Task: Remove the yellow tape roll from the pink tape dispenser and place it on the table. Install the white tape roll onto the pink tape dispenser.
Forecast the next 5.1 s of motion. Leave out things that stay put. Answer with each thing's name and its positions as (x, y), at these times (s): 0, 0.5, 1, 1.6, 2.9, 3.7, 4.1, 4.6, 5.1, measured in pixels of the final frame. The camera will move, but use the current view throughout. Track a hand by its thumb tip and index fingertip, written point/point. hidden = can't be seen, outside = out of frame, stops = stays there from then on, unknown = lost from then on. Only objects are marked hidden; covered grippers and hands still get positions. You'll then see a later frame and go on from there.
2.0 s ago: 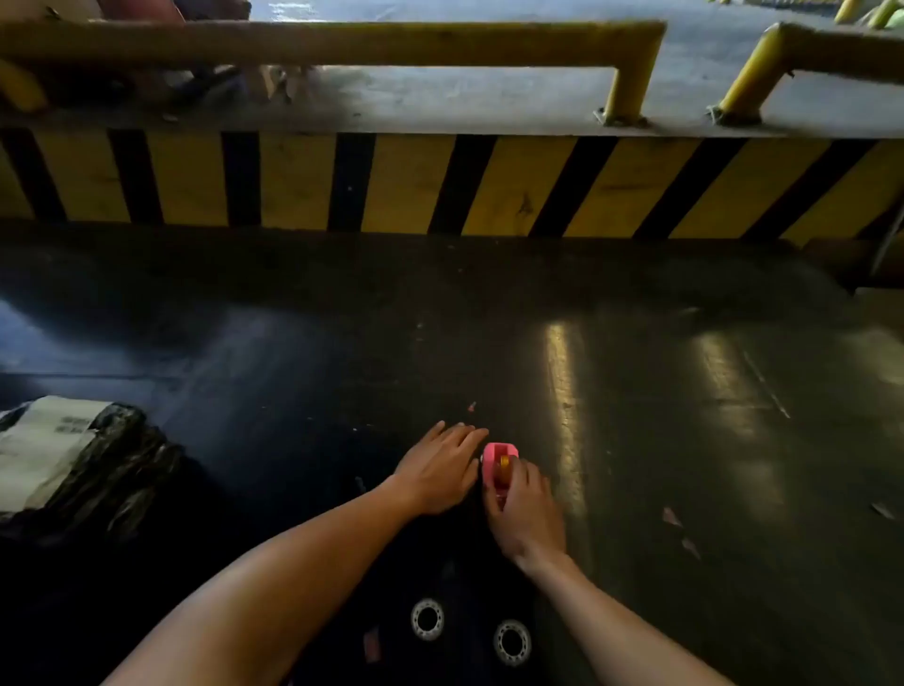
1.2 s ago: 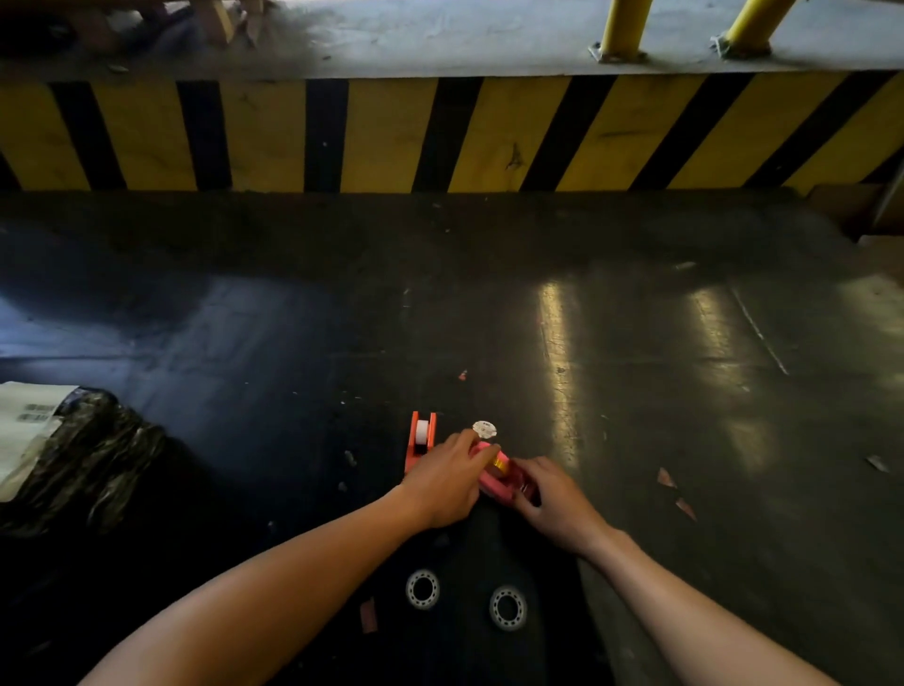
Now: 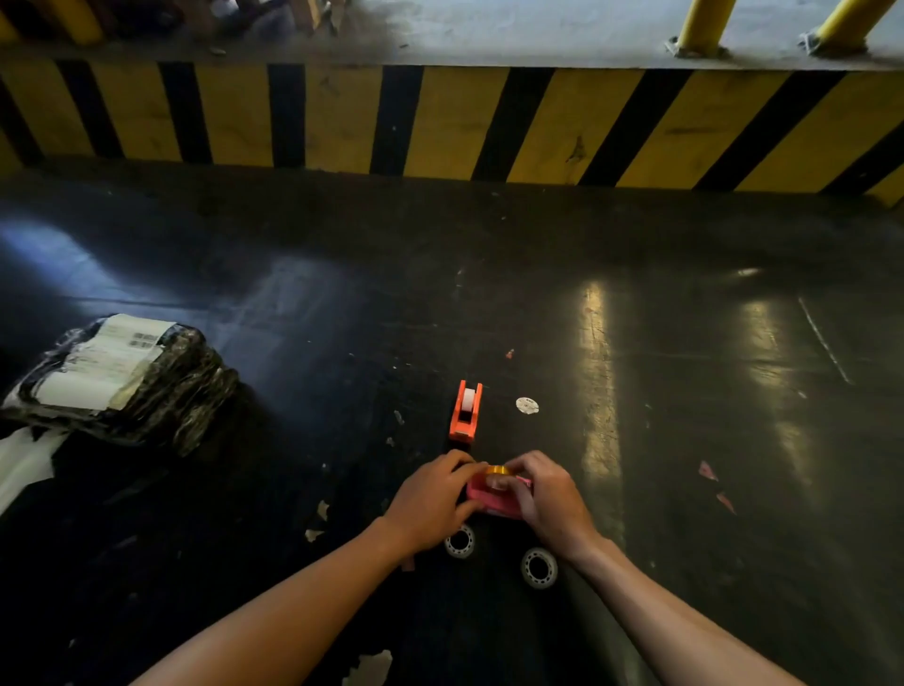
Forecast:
pink tape dispenser: (497, 496) (505, 515) (505, 515) (505, 515) (505, 515) (505, 515) (505, 515) (506, 503) (504, 501)
yellow tape roll: (497, 474) (510, 465) (555, 458) (584, 527) hidden hidden hidden hidden hidden
white tape roll: (538, 567) (538, 567) (538, 567) (538, 567) (510, 480) (503, 482) (504, 480) (510, 479) (501, 480)
left hand: (487, 498)/(490, 455) (508, 484)/(511, 463) (501, 468)/(497, 445) (492, 475)/(485, 453) (500, 485)/(501, 464) (498, 489)/(491, 464) (500, 486)/(492, 463) (487, 500)/(493, 451) (486, 487)/(494, 456)
right hand: (497, 478)/(500, 475) (514, 468)/(510, 475) (551, 468)/(554, 473) (570, 527)/(574, 520) (511, 489)/(503, 456) (526, 488)/(507, 470) (512, 484)/(505, 459) (516, 483)/(509, 468) (507, 482)/(503, 472)

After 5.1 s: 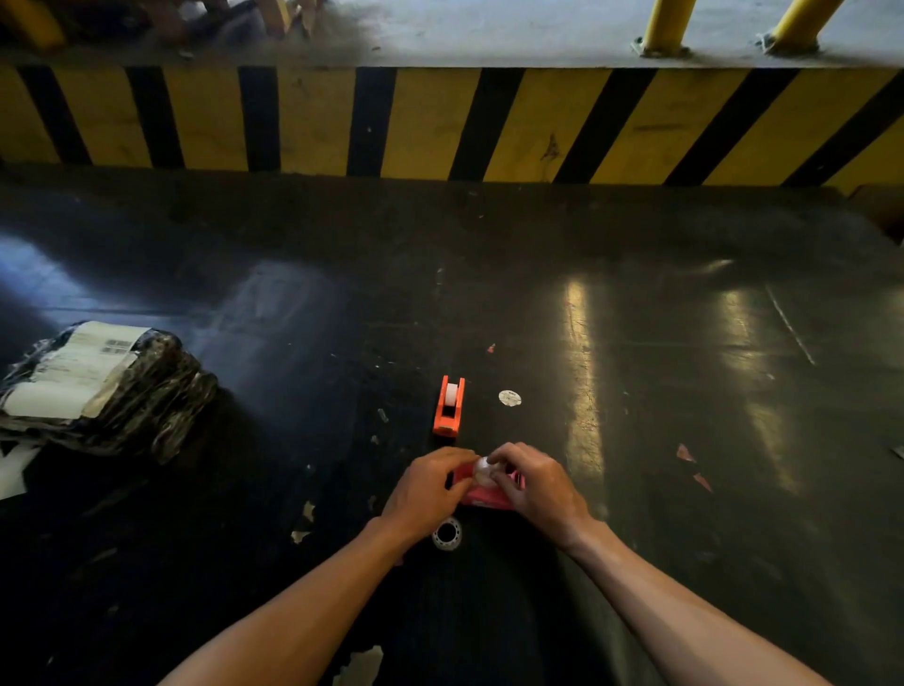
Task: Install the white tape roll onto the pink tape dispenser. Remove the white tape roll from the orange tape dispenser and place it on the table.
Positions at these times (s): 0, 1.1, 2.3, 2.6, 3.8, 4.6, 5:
pink tape dispenser: (487, 488) (489, 487) (489, 490) (489, 490) (489, 487) (483, 488) (532, 427)
white tape roll: (486, 471) (482, 480) (483, 480) (483, 480) (488, 482) (481, 480) (540, 424)
left hand: (471, 478)/(478, 448) (472, 479)/(476, 459) (471, 480)/(475, 463) (470, 480)/(474, 464) (487, 476)/(471, 453) (415, 480)/(398, 447) (413, 486)/(394, 451)
right hand: (492, 473)/(487, 463) (496, 487)/(499, 449) (527, 476)/(526, 487) (534, 480)/(533, 488) (527, 488)/(522, 499) (495, 511)/(489, 442) (518, 448)/(543, 424)

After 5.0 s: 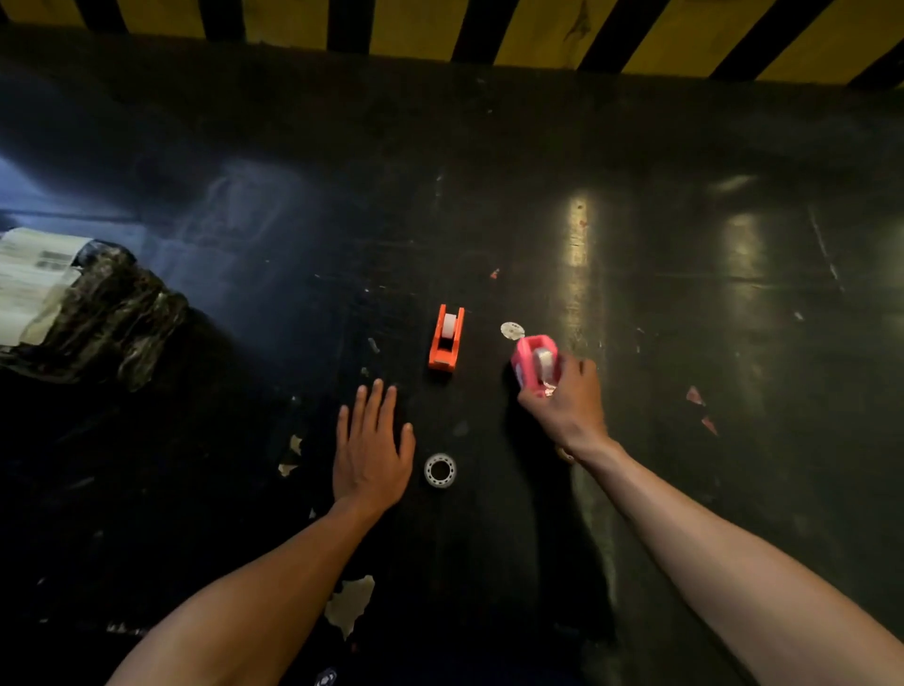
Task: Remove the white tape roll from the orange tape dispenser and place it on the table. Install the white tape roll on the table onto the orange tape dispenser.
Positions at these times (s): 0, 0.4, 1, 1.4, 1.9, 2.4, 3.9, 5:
pink tape dispenser: (537, 366) (534, 334) (536, 344) stops
orange tape dispenser: (446, 338) (446, 338) (451, 358) (458, 413) (461, 421) (456, 420) (491, 423) (502, 431)
white tape roll: (545, 364) (540, 331) stops
white tape roll: (449, 325) (449, 325) (453, 343) (455, 397) (460, 405) (451, 405) (479, 404) hidden
orange dispenser side panel: hidden hidden (441, 352) (446, 414) (447, 427) (439, 431) (374, 443) (358, 431)
left hand: (405, 423)/(385, 386) (406, 423)/(387, 385) (435, 355)/(445, 348) (448, 400)/(444, 397) (458, 408)/(441, 394) (445, 405)/(431, 387) (408, 412)/(381, 366) (433, 452)/(445, 421)
right hand: (519, 388)/(548, 363) (513, 351)/(555, 336) (462, 345)/(457, 342) (462, 403)/(469, 395) (467, 414)/(464, 395) (462, 411)/(457, 388) (490, 409)/(487, 376) (501, 422)/(507, 401)

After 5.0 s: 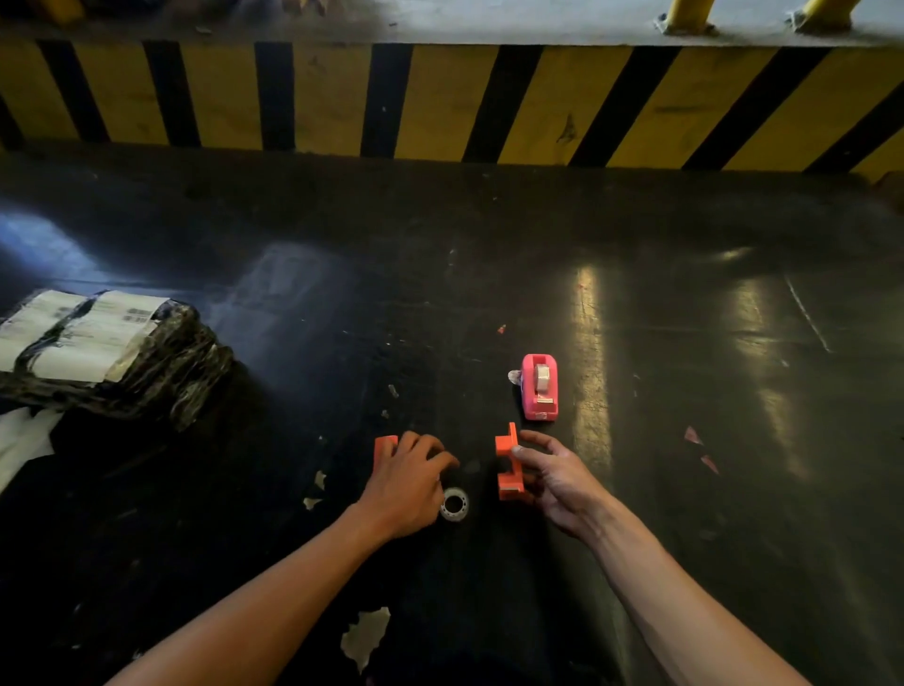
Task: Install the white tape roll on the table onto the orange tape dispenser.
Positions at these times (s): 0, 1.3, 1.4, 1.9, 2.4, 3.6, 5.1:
orange tape dispenser: (510, 464) (492, 471) (490, 470) (479, 486) (487, 484) (484, 471) (472, 472)
white tape roll: (453, 504) (463, 449) (464, 452) (473, 467) (482, 465) (485, 453) (475, 455)
orange dispenser side panel: (383, 453) (383, 453) (383, 453) (383, 453) (383, 453) (458, 464) (460, 471)
left hand: (446, 483)/(457, 456) (465, 454)/(454, 431) (465, 456)/(459, 436) (468, 462)/(466, 453) (459, 439)/(457, 430) (465, 460)/(465, 425) (462, 462)/(464, 431)
right hand: (508, 453)/(514, 436) (492, 462)/(491, 434) (491, 461)/(490, 432) (481, 477)/(474, 444) (489, 470)/(483, 444) (492, 458)/(489, 431) (482, 457)/(479, 432)

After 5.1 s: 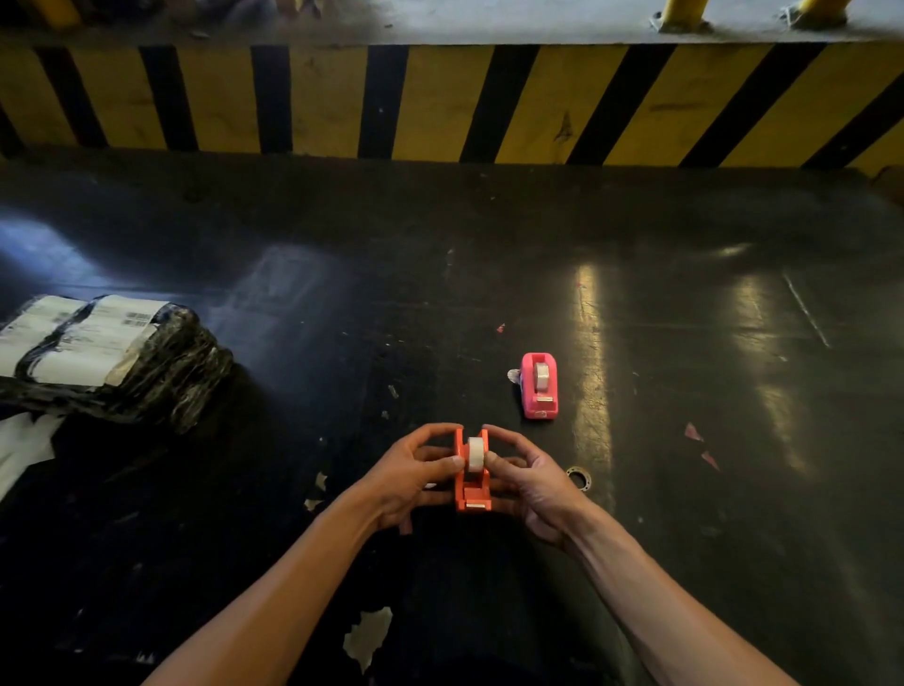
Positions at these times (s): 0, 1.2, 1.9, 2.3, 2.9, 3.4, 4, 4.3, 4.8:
orange tape dispenser: (472, 471) (481, 489) (471, 501) (470, 503) (470, 502) (482, 502) (480, 503) (480, 501) (465, 502)
white tape roll: (475, 454) (469, 484) (463, 499) stops
orange dispenser side panel: (459, 470) (477, 502) hidden hidden hidden (478, 513) (477, 514) (477, 512) (463, 510)
left hand: (462, 461)/(464, 430) (468, 506)/(469, 469) (479, 511)/(472, 483) (478, 513)/(470, 484) (476, 513)/(469, 482) (464, 513)/(465, 478) (463, 513)/(465, 478) (461, 512)/(462, 469) (381, 463)/(369, 423)
right hand: (481, 456)/(478, 431) (499, 512)/(487, 473) (468, 483)/(482, 454) (479, 487)/(474, 473) (481, 489)/(478, 487) (520, 482)/(516, 487) (515, 503)/(515, 510) (513, 505)/(510, 508) (464, 529)/(460, 464)

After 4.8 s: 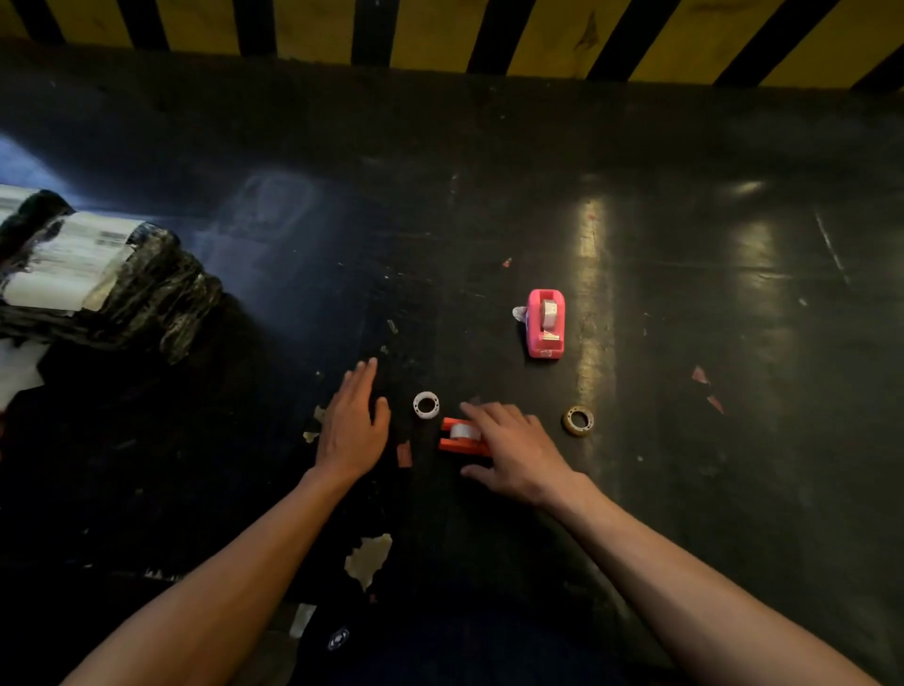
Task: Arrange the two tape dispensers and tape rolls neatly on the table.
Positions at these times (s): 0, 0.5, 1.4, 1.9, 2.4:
orange tape dispenser: (465, 438) (493, 351) (491, 325) stops
yellow tape roll: (578, 420) hidden hidden (441, 350) (436, 314)
white tape roll: (465, 431) (498, 330) (488, 310) (488, 310) hidden
white tape roll: (427, 405) (427, 405) (427, 405) (397, 342) (412, 326)
orange dispenser side panel: (463, 447) (485, 347) (478, 320) (478, 320) hidden
left hand: (381, 399)/(368, 359) (383, 398)/(364, 365) (422, 412)/(408, 362) (403, 353)/(404, 322) (414, 334)/(415, 305)
right hand: (465, 465)/(462, 402) (473, 340)/(501, 302) (537, 413)/(553, 370) (440, 367)/(439, 342) (443, 324)/(446, 316)

